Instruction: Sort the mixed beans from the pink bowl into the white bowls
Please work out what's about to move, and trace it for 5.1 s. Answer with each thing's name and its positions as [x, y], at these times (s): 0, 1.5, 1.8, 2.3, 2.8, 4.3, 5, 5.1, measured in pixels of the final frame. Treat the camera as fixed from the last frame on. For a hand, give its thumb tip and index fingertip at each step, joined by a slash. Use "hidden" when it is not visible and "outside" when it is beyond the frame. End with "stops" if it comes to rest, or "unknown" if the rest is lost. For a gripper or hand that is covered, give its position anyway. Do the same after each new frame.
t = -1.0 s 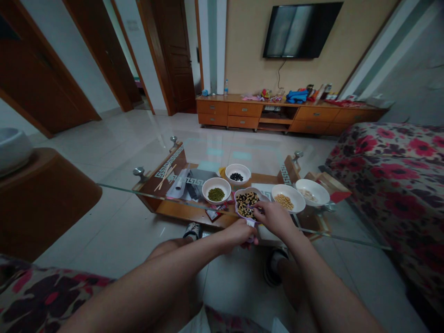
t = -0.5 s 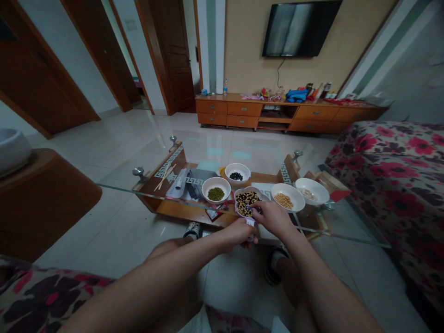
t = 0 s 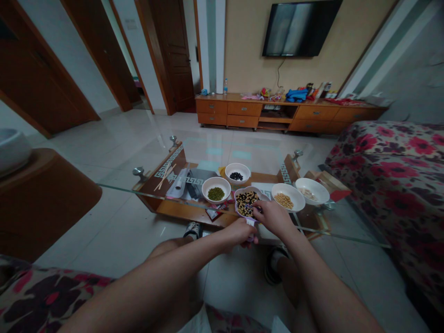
purple tweezers: [253, 207] [251, 205] [252, 205] [232, 194] [257, 205] [250, 207] stops
right hand: [254, 209]/[253, 207] [253, 207]/[252, 207] [253, 206]/[252, 207] [233, 196]/[230, 192] [257, 206]/[256, 204] [252, 208]/[250, 206] stops

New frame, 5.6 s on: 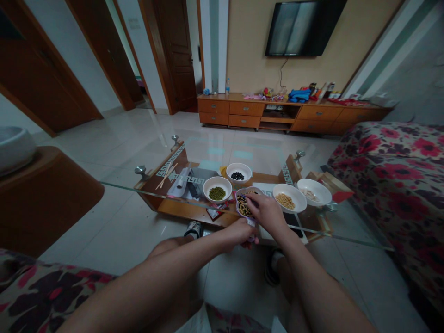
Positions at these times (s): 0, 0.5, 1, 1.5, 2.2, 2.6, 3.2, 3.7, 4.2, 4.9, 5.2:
purple tweezers: [248, 198] [245, 197] [253, 209] [252, 209] [252, 208] [252, 209] [252, 206] [234, 195] [254, 209] [251, 210] [250, 209]
right hand: [247, 200]/[244, 196] [248, 199]/[244, 195] [253, 210]/[250, 209] [253, 211]/[249, 209] [253, 211]/[249, 210] [252, 211]/[250, 210] [252, 208]/[249, 207] [236, 196]/[233, 192] [254, 209]/[251, 208] [251, 211]/[249, 209] [251, 211]/[248, 210]

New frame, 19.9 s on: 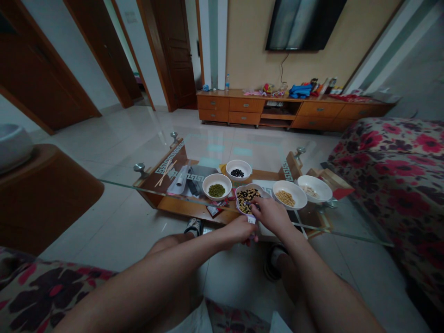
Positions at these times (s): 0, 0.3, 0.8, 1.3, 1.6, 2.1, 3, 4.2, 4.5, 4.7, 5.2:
purple tweezers: [253, 203] [252, 203] [253, 203] [253, 199] [271, 194] [300, 197] [269, 198] [270, 192] [273, 199] [275, 199] [267, 207]
right hand: [253, 205]/[253, 205] [253, 204]/[252, 204] [253, 204]/[253, 204] [254, 202]/[254, 202] [273, 196]/[271, 194] [301, 199]/[298, 198] [269, 200]/[267, 201] [266, 192]/[264, 191] [273, 196]/[268, 198] [269, 200]/[269, 200] [262, 207]/[260, 208]

